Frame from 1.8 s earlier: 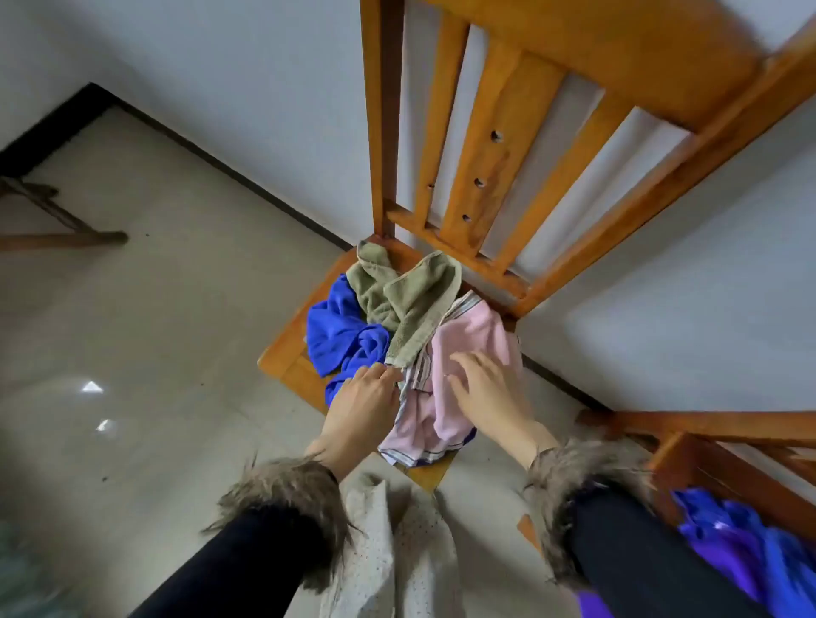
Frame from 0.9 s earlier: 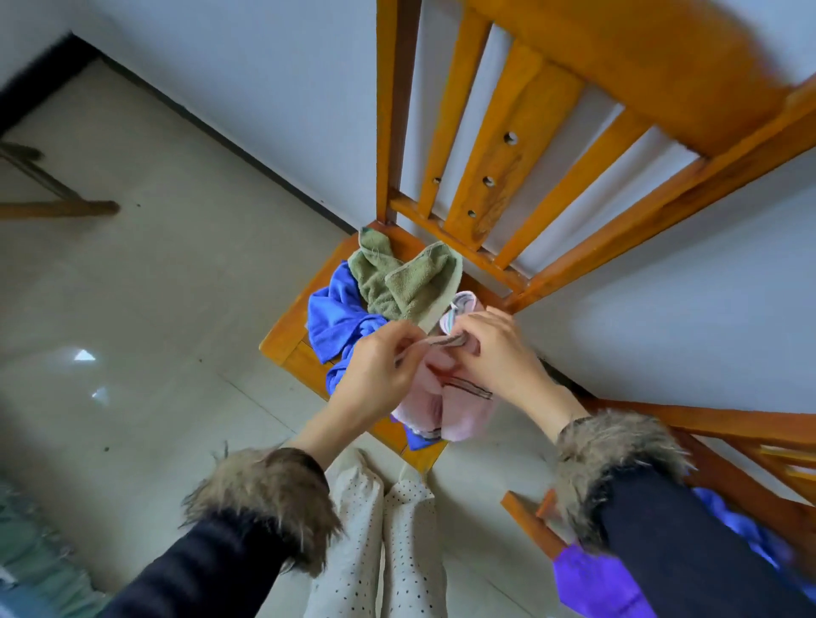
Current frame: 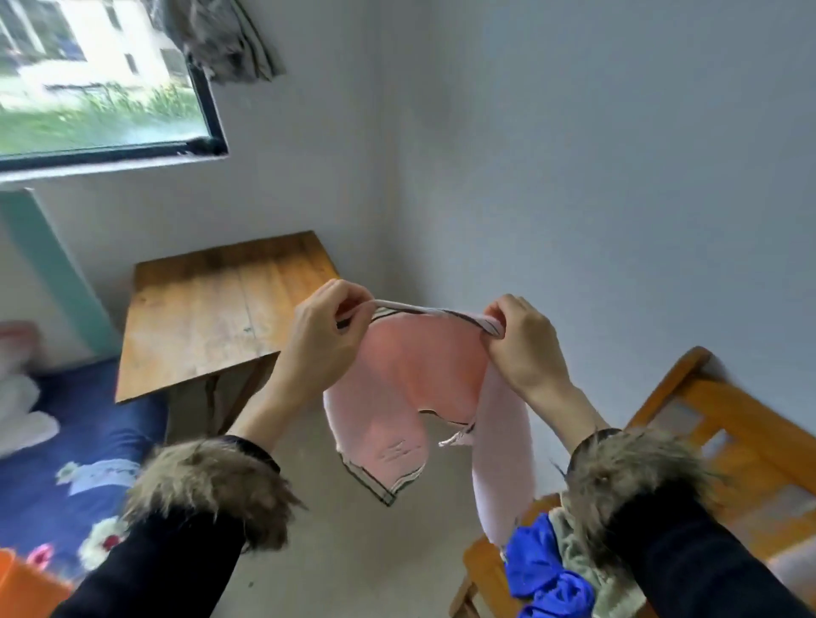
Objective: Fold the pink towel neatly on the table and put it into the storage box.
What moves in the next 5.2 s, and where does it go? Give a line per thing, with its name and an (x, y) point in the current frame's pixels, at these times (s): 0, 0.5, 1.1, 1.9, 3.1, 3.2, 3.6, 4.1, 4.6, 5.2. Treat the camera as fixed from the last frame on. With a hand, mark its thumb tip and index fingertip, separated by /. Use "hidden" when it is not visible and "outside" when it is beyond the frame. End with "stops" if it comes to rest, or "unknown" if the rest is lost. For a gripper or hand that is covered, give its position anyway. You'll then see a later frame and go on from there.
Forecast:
pink towel with striped edges: (427, 382) (210, 330) (169, 247) (165, 250) (220, 319) (220, 320) (217, 316) (215, 314) (222, 317) (231, 306)
left hand: (369, 304)/(371, 308) (177, 256)/(177, 257) (112, 207)/(115, 208) (102, 230)/(103, 231) (194, 338)/(187, 318) (193, 337)/(186, 317) (191, 307)/(189, 299) (196, 306)/(194, 296) (244, 329)/(245, 322) (260, 316)/(260, 311)
right hand: (489, 330)/(488, 323) (288, 268)/(289, 273) (224, 223)/(221, 229) (228, 231)/(229, 235) (238, 320)/(244, 303) (243, 318)/(250, 299) (220, 298)/(227, 287) (228, 296)/(235, 290) (270, 313)/(276, 313) (308, 281)/(318, 281)

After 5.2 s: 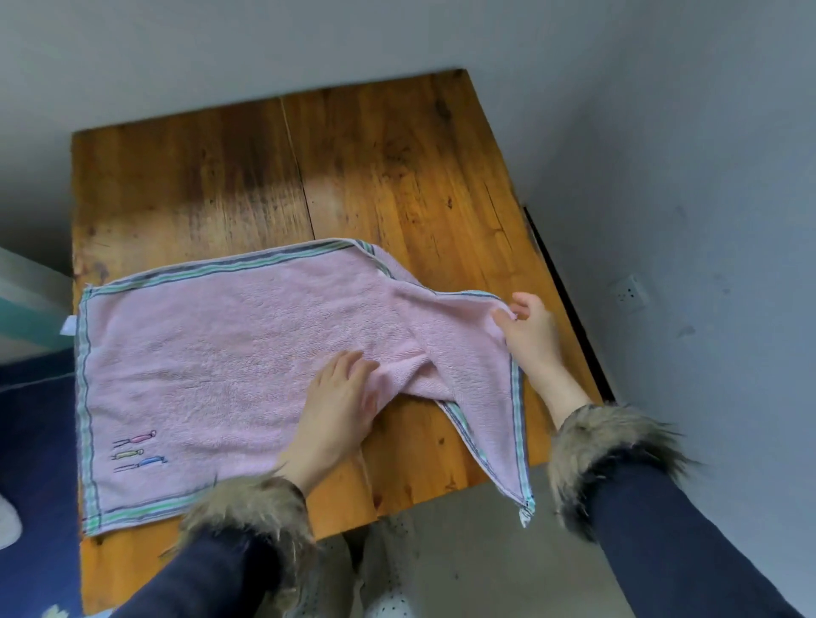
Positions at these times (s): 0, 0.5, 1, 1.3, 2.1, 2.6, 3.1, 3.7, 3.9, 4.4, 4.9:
pink towel with striped edges: (306, 363) (313, 369) (335, 347) (344, 345) (350, 350) (345, 348) (306, 361) (294, 359) (293, 357) (235, 374) (150, 409)
left hand: (374, 395)/(371, 370) (420, 380)/(425, 349) (412, 358)/(421, 339) (421, 391)/(419, 348) (430, 410)/(428, 347) (442, 386)/(436, 328) (414, 346)/(425, 352) (400, 386)/(391, 396) (401, 390)/(389, 401) (288, 381)/(279, 398) (56, 500)/(66, 512)
right hand: (493, 308)/(508, 295) (505, 345)/(510, 354) (461, 344)/(478, 314) (471, 347)/(495, 295) (487, 420)/(490, 371) (579, 350)/(604, 345) (438, 368)/(427, 355) (493, 283)/(484, 261) (496, 265)/(488, 259) (335, 224)/(330, 220) (82, 271)/(91, 269)

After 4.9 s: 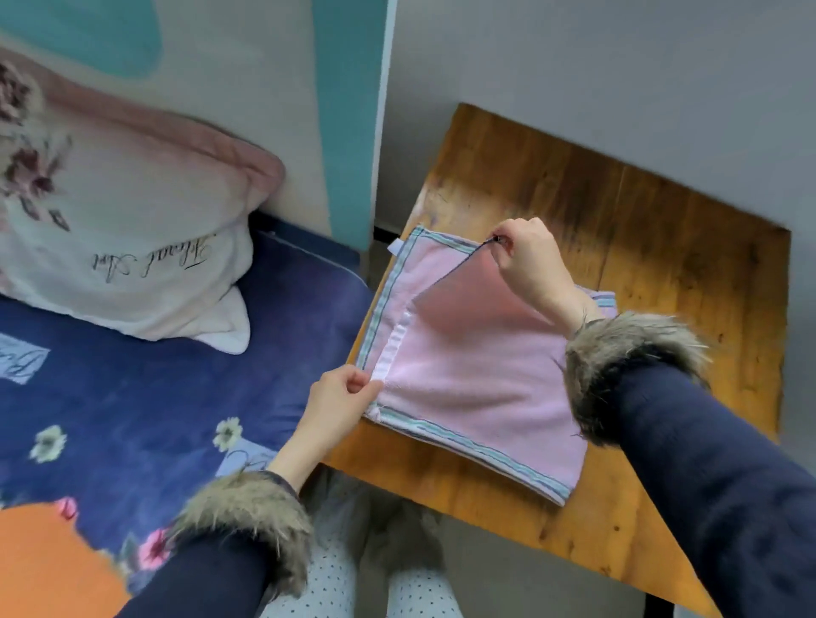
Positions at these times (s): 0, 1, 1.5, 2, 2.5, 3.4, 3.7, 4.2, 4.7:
pink towel with striped edges: (478, 363) (465, 359) (491, 313) (721, 283) (787, 355) (794, 289) (781, 304) (788, 244) (688, 261)
left hand: (380, 379)/(374, 389) (358, 371)/(353, 380) (368, 285)/(370, 287) (499, 120)/(518, 125) (594, 90)/(611, 101) (595, 21)/(620, 19) (615, 10)/(634, 8) (575, 64)/(624, 35) (574, 29)/(565, 29)
right hand: (498, 239)/(493, 237) (415, 255)/(425, 258) (547, 183)/(547, 185) outside outside outside outside outside outside

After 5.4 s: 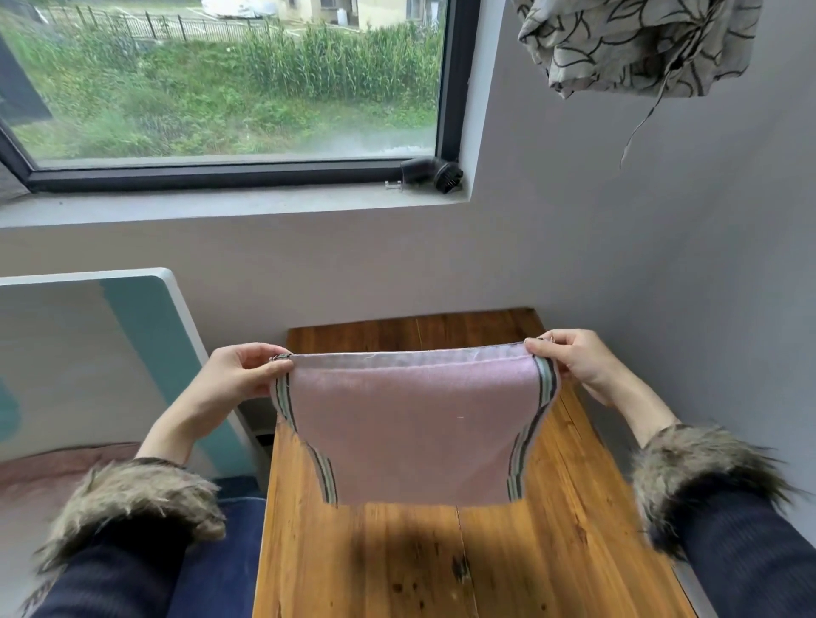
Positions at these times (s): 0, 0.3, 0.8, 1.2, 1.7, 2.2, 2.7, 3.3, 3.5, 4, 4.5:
pink towel with striped edges: (416, 423) (412, 462) (410, 450) (410, 451) (409, 459) (407, 448) (408, 448) (409, 447) (408, 447) (412, 501) (413, 484)
left hand: (291, 362)/(297, 358) (321, 372)/(319, 373) (356, 430)/(353, 411) (371, 436)/(366, 412) (376, 388)/(367, 365) (380, 431)/(376, 405) (350, 501)/(342, 471) (331, 529)/(324, 551) (325, 532)/(321, 537) (313, 603)/(297, 590) (308, 544)/(319, 530)
right hand: (520, 344)/(527, 355) (492, 362)/(494, 370) (466, 419)/(469, 405) (461, 428)/(472, 405) (447, 378)/(458, 359) (437, 430)/(447, 404) (479, 505)/(492, 476) (496, 514)/(503, 520) (501, 521)/(503, 523) (532, 560)/(540, 548) (522, 525)/(511, 509)

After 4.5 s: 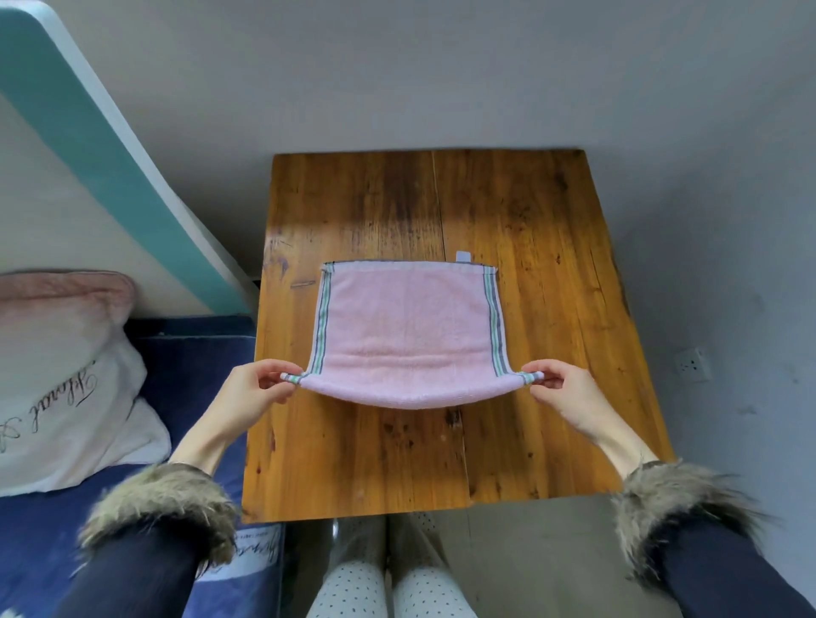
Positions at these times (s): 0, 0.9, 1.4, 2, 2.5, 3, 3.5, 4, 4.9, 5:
pink towel with striped edges: (411, 338) (411, 304) (410, 302) (409, 304) (408, 305) (409, 308) (415, 310) (413, 309) (461, 301) (463, 300)
left hand: (292, 387)/(304, 374) (329, 255)/(327, 260) (326, 312)/(329, 324) (321, 311)/(327, 318) (336, 268)/(321, 255) (356, 295)/(353, 270) (325, 298)/(311, 302) (326, 296)/(323, 302) (494, 285)/(488, 278) (501, 288)/(496, 279)
right hand: (528, 388)/(519, 372) (497, 260)/(498, 263) (498, 312)/(492, 321) (502, 311)/(493, 321) (469, 267)/(487, 251) (463, 291)/(475, 264) (405, 314)/(415, 289) (405, 314)/(416, 288) (515, 320)/(506, 316) (517, 321)/(505, 318)

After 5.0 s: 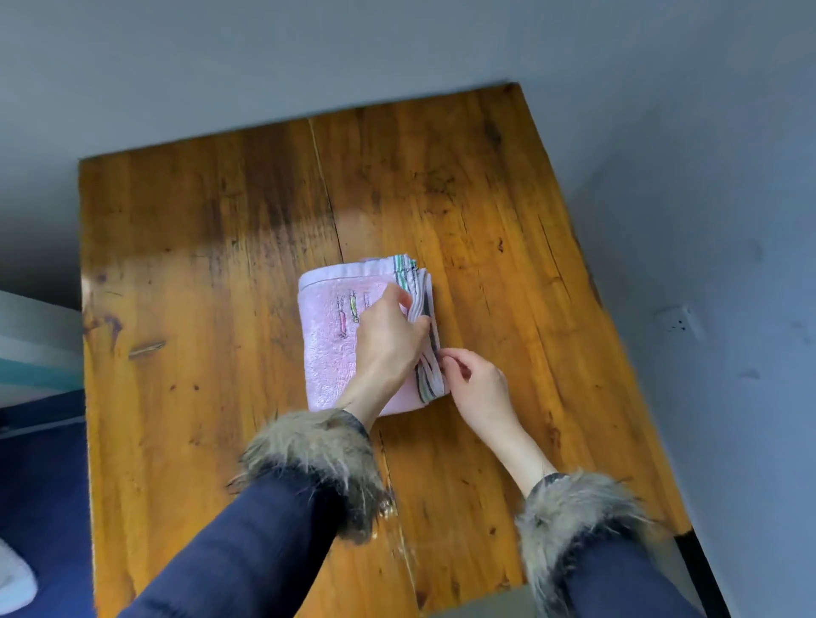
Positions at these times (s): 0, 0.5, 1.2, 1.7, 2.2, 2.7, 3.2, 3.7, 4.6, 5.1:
pink towel with striped edges: (371, 336) (371, 339) (370, 343) (373, 341) (358, 354) (36, 551) outside outside outside hidden
left hand: (420, 311)/(411, 300) (359, 339)/(361, 308) (360, 337)/(357, 301) (327, 337)/(319, 345) (308, 356)/(308, 358) outside outside outside outside unknown
right hand: (450, 353)/(436, 346) (413, 327)/(435, 307) (407, 323)/(419, 281) (409, 320)/(425, 347) (396, 331)/(397, 337) (83, 476)/(102, 475) outside outside outside unknown

